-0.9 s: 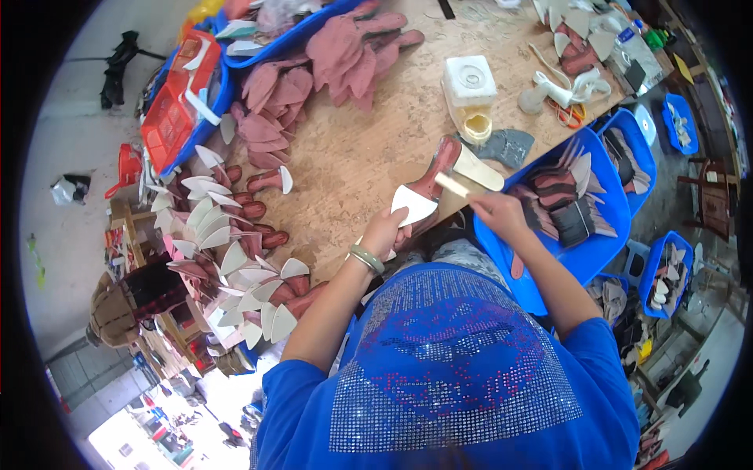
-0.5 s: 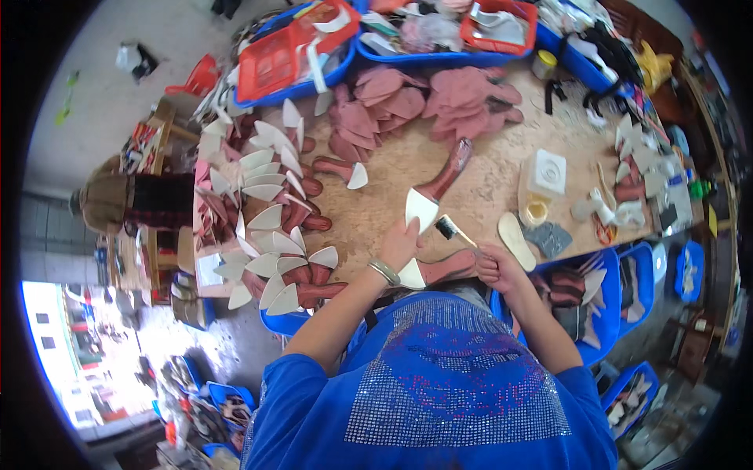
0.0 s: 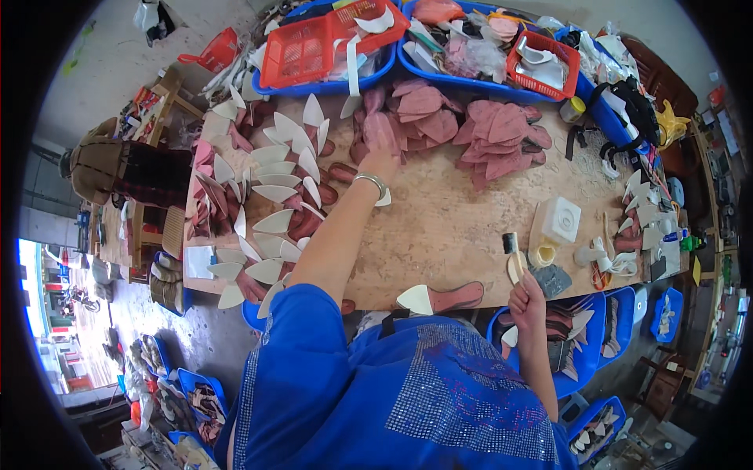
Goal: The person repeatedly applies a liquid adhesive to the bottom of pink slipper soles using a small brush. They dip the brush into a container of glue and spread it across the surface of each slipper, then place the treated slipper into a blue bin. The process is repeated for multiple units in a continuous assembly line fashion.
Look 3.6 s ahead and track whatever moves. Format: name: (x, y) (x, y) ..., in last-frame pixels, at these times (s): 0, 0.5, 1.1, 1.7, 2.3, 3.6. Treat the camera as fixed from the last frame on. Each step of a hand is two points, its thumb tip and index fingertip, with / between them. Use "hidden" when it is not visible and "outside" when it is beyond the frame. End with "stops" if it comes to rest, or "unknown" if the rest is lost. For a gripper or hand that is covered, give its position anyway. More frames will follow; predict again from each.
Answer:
small glue brush with pale handle: (515, 258) (518, 271) (536, 277) (540, 285) (554, 280) (503, 298)
pink slipper sole with white toe: (379, 133) (374, 148) hidden hidden hidden hidden
pink slipper sole with white toe: (352, 177) (357, 175) (376, 131) (386, 134) stops
pink slipper sole with white toe: (442, 298) (442, 298) (442, 298) (442, 298) (449, 295) (482, 282)
left hand: (397, 156)/(380, 138) (386, 182)/(381, 178) (376, 136)/(380, 139) (405, 311)/(423, 279) (409, 307)/(417, 291) (462, 281)/(465, 282)
right hand: (528, 279)/(520, 271) (528, 290)/(521, 281) (542, 301)/(536, 291) (546, 307)/(540, 296) (559, 295)/(559, 289) (512, 316)/(510, 310)

